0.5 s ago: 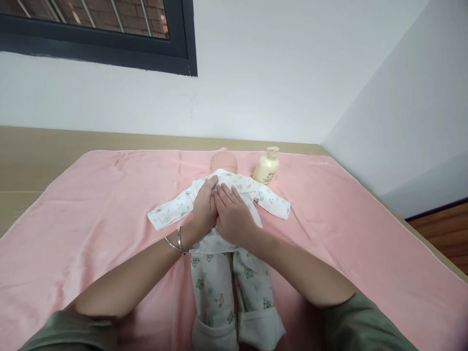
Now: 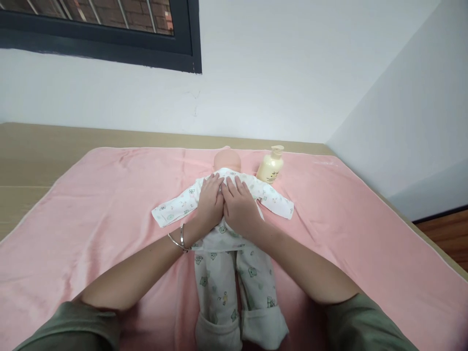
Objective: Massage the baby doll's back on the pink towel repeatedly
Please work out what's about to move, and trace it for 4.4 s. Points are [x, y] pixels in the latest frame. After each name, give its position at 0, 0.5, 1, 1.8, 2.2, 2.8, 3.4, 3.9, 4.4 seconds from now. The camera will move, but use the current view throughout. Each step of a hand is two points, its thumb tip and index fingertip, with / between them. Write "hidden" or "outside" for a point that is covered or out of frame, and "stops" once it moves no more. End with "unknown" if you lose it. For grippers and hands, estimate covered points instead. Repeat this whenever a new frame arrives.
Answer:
left hand: [219, 190]/[224, 177] [222, 180]/[224, 171] [231, 195]/[230, 180] [223, 188]/[226, 182] [223, 185]/[225, 182] [224, 186]/[226, 182] [221, 180]/[221, 182] [228, 194]/[229, 184] [223, 185]/[219, 174]
right hand: [226, 197]/[223, 180] [227, 185]/[238, 169] [233, 179]/[241, 169] [230, 186]/[235, 174] [231, 185]/[233, 175] [231, 188]/[230, 178] [231, 191]/[228, 184] [232, 182]/[232, 172] [231, 181]/[232, 171]

